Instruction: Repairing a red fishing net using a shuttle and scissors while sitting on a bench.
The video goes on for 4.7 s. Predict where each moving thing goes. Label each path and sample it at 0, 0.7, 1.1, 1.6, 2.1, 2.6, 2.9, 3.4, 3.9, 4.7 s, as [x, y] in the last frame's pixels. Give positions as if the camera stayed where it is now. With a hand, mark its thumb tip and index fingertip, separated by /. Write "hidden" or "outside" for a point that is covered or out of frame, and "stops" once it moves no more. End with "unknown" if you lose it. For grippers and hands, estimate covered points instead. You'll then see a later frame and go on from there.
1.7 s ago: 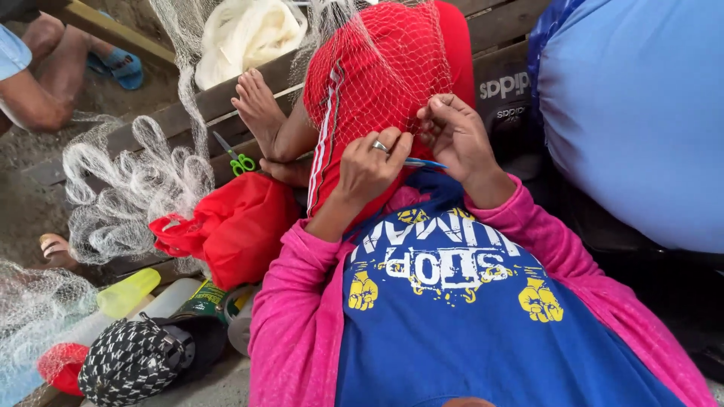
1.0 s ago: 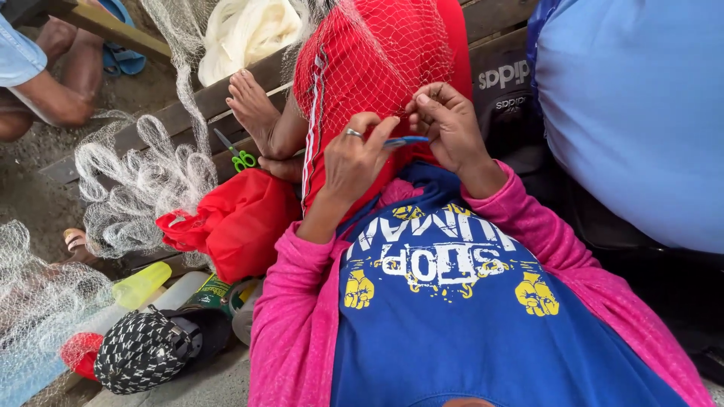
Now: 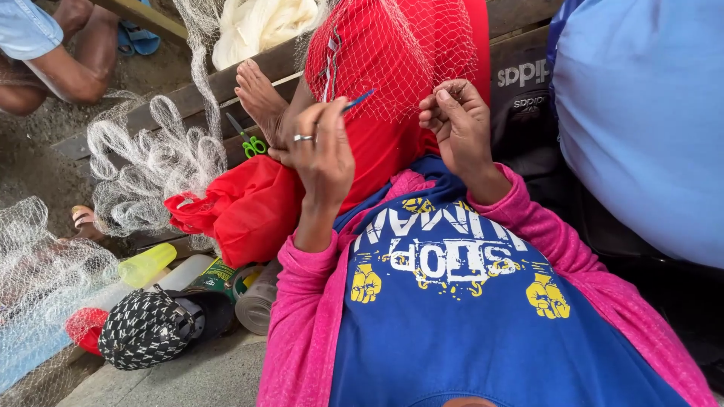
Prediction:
blue netting shuttle: [337, 111] [382, 115] [382, 115] [383, 119] [404, 120] [502, 194] [529, 222] [560, 237] [590, 240] [621, 257]
left hand: [335, 118]/[343, 98] [378, 120]/[395, 105] [380, 120]/[392, 105] [381, 122]/[393, 108] [398, 128]/[415, 109] [521, 206]/[526, 206] [540, 230]/[547, 225] [564, 238]/[578, 236] [596, 244]/[606, 236] [621, 250]/[637, 253]
right hand: [442, 93]/[439, 91] [438, 100]/[435, 97] [435, 102]/[431, 101] [437, 106]/[432, 102] [415, 121]/[417, 111] [431, 105]/[431, 97] [423, 116]/[423, 103] [415, 127]/[416, 112] [420, 108]/[424, 101] [419, 122]/[419, 118]

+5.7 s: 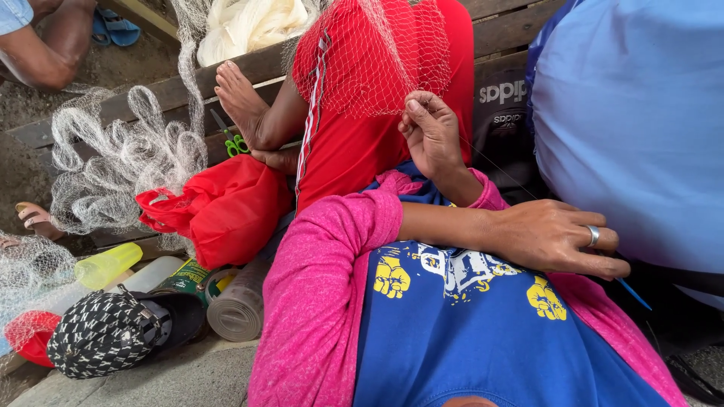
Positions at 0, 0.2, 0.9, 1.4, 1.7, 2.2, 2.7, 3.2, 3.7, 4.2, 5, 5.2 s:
blue netting shuttle: [609, 271] [609, 271] [376, 117] [354, 147] [351, 142] [350, 141] [372, 131] [376, 123] [284, 108] [325, 128] [296, 208] hidden
white mesh fishing net: [385, 52] [383, 51] [377, 55] [370, 61] [372, 58] [373, 57] [370, 55] [365, 48] [365, 56] [359, 57] [357, 63] [349, 65]
left hand: [611, 266]/[624, 267] [610, 267]/[623, 267] [377, 126]/[394, 103] [344, 152]/[363, 138] [344, 148]/[361, 136] [343, 143]/[363, 136] [363, 132]/[380, 125] [394, 126]/[392, 113] [278, 105]/[299, 92] [367, 129]/[365, 127] [292, 202]/[305, 187] [329, 215]/[335, 190]
right hand: [409, 103]/[411, 98] [408, 103]/[410, 98] [397, 128]/[394, 131] [393, 134]/[391, 133] [392, 135]/[390, 132] [387, 139]/[387, 136] [380, 132]/[381, 129] [381, 124]/[384, 117] [385, 118]/[381, 116] [378, 131]/[377, 130] [377, 133]/[375, 132] [361, 146]/[358, 145]

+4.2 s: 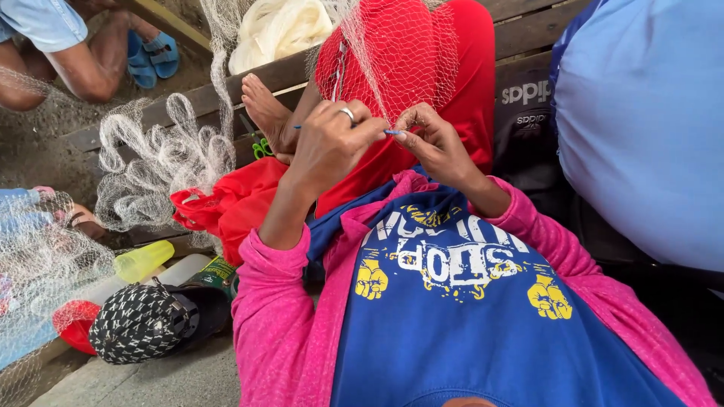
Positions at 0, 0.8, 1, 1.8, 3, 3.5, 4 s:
blue netting shuttle: [345, 130] [316, 206] hidden hidden hidden [329, 150] [353, 154]
white mesh fishing net: [379, 62] [377, 68] [369, 71] [352, 69] [381, 55] [369, 68] [370, 70]
left hand: [385, 130]/[384, 129] [312, 200]/[325, 186] [348, 214]/[354, 191] [337, 232]/[349, 219] [342, 213]/[349, 190] [349, 154]/[352, 123] [354, 155]/[368, 142]
right hand: [397, 133]/[396, 132] [395, 135]/[394, 135] [379, 148]/[377, 147] [353, 147]/[349, 147] [412, 93]/[412, 91] [387, 141]/[387, 137] [390, 143]/[391, 139]

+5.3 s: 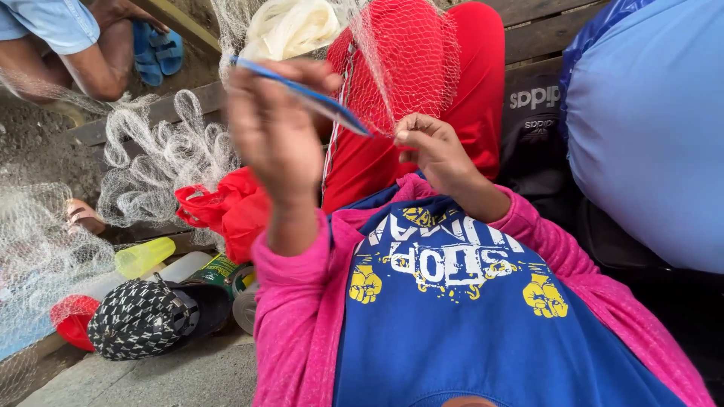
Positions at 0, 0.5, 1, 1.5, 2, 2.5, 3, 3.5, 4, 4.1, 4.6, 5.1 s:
blue netting shuttle: [303, 94] [345, 136] [317, 176] [290, 216] hidden hidden hidden hidden hidden hidden hidden hidden
white mesh fishing net: [390, 68] [389, 70] [383, 74] [372, 76] [353, 75] [354, 69] [355, 71] [367, 62] [377, 57] [380, 56] [391, 63] [392, 63]
left hand: [275, 86]/[298, 79] [369, 121]/[382, 130] [415, 201]/[423, 203] [298, 223]/[314, 215] [326, 241]/[340, 229] [339, 235]/[357, 227] [349, 236]/[369, 226] [347, 223]/[369, 213] [331, 212]/[345, 202] [324, 205]/[337, 195] [461, 230]/[495, 219] [526, 227]/[573, 223]
right hand: [398, 135]/[401, 136] [411, 142]/[408, 141] [398, 144]/[398, 142] [364, 162]/[362, 159] [330, 158]/[329, 155] [345, 140]/[342, 141] [353, 140]/[355, 136] [382, 112]/[385, 111] [411, 88]/[405, 90] [419, 90]/[411, 93] [432, 113]/[423, 117] [429, 125]/[422, 126]

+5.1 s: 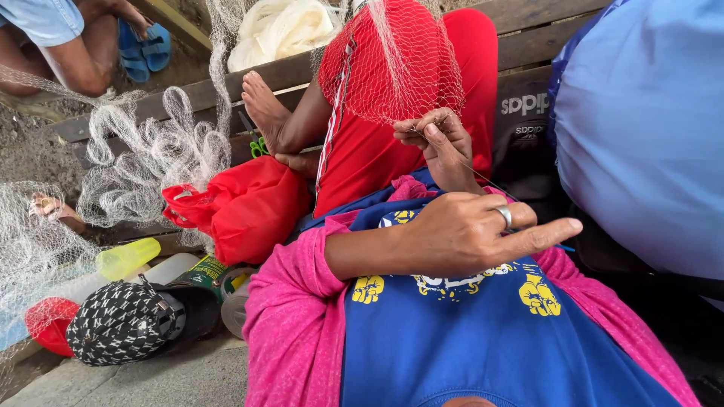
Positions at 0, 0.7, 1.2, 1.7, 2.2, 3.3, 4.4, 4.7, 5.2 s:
blue netting shuttle: hidden [546, 236] [539, 215] [525, 215] [363, 138] [434, 170] [140, 113] [107, 101] [142, 100]
left hand: [528, 227]/[576, 223] [537, 221]/[589, 216] [530, 206]/[573, 191] [522, 207]/[553, 192] [384, 130]/[390, 132] [449, 198]/[456, 202] [114, 119]/[134, 99] [36, 107]/[52, 68] [78, 104]/[111, 84]
right hand: [430, 126]/[423, 127] [415, 130]/[422, 127] [419, 132]/[420, 123] [429, 126]/[425, 122] [435, 123]/[427, 124] [424, 118]/[418, 120] [430, 123]/[415, 124] [431, 123]/[417, 128] [401, 148]/[401, 143]

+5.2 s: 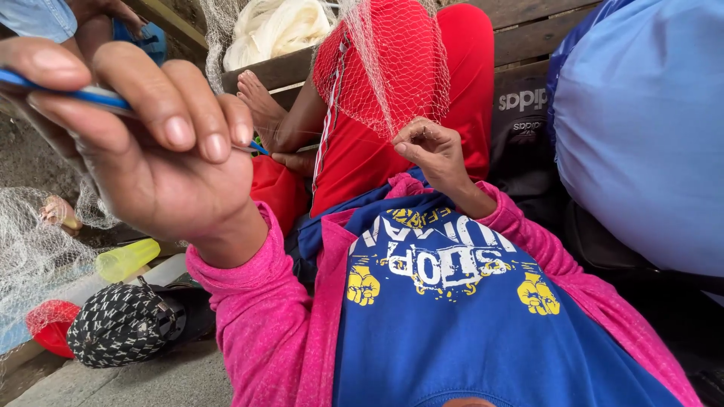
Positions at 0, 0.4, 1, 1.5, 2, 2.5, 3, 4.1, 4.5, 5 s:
blue netting shuttle: [122, 105] [95, 106] [312, 60] [367, 93] [380, 120] [397, 124] [503, 190] [634, 315] [642, 325] [638, 311]
white mesh fishing net: [379, 66] [385, 65] [398, 63] [401, 58] [393, 56] [395, 55] [391, 63] [409, 58] [402, 60] [403, 61]
left hand: [53, 111]/[88, 89] [5, 111]/[20, 70] [316, 71]/[328, 49] [383, 89]/[389, 99] [391, 116]/[398, 119] [402, 125]/[422, 119] [527, 215]/[526, 218] [633, 321]/[662, 330] [644, 338]/[671, 341] [642, 318]/[668, 323]
right hand: [398, 146]/[398, 141] [409, 137]/[412, 136] [443, 114]/[427, 113] [441, 117]/[422, 113] [440, 119]/[421, 109] [438, 123]/[422, 113] [444, 113]/[433, 113] [469, 104]/[462, 102] [462, 110]/[454, 106] [458, 111]/[452, 107]

